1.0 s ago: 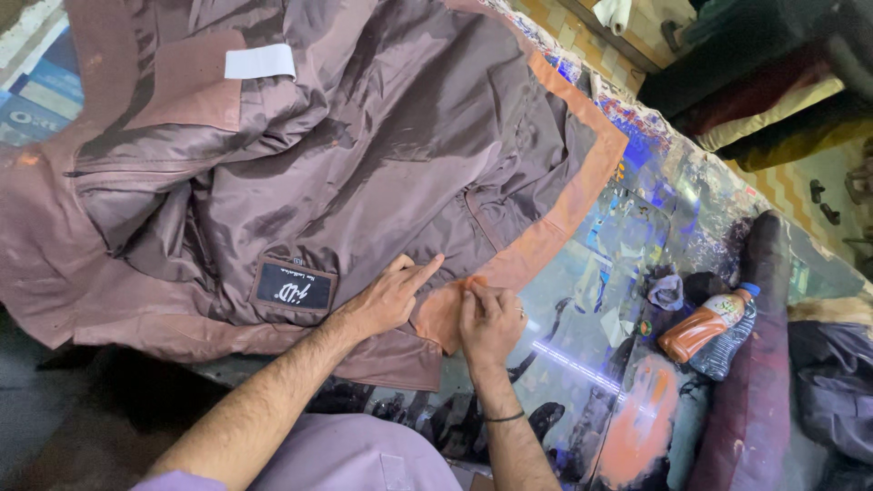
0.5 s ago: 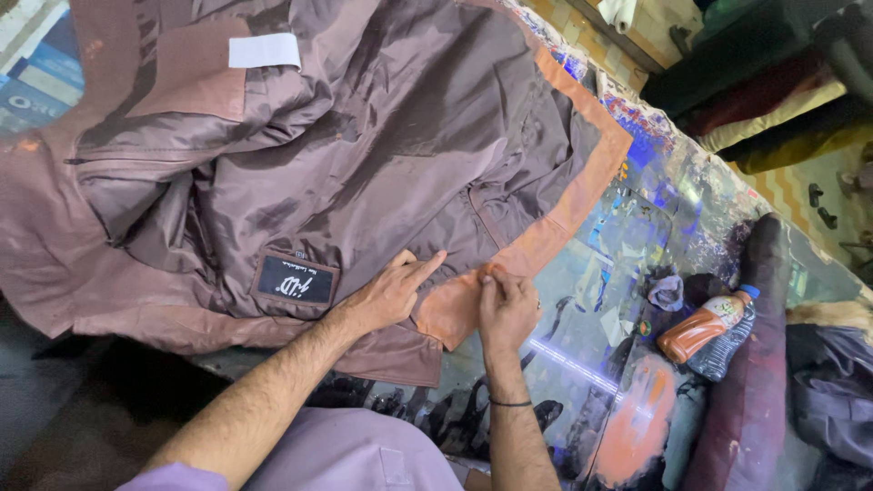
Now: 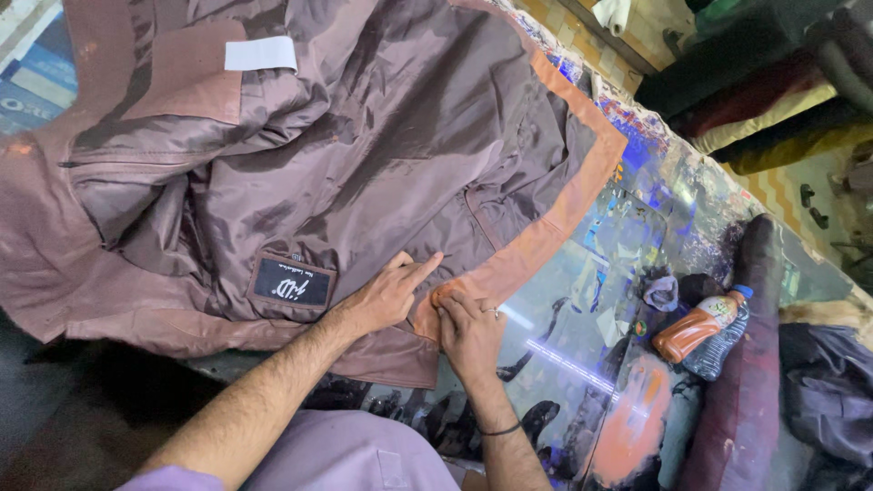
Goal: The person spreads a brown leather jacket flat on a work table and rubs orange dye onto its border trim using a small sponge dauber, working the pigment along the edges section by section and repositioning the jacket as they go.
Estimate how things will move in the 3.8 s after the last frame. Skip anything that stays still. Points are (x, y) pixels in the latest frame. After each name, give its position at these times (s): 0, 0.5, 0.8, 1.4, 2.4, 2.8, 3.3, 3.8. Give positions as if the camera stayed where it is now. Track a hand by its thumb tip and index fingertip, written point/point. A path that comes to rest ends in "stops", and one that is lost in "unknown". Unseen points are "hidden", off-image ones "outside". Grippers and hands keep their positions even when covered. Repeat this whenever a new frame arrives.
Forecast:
small orange sponge dauber: (445, 296) (463, 286) (454, 290) (460, 314) (380, 385) (412, 326) (419, 304) (405, 308)
left hand: (407, 289)/(438, 252) (406, 288)/(438, 252) (408, 288)/(439, 253) (389, 284)/(401, 257) (425, 277)/(423, 274) stops
right hand: (454, 306)/(456, 298) (454, 304)/(456, 295) (443, 310)/(444, 301) (461, 332)/(464, 321) (391, 391)/(402, 374) (397, 349)/(406, 335) (406, 323)/(406, 305) (400, 329)/(402, 313)

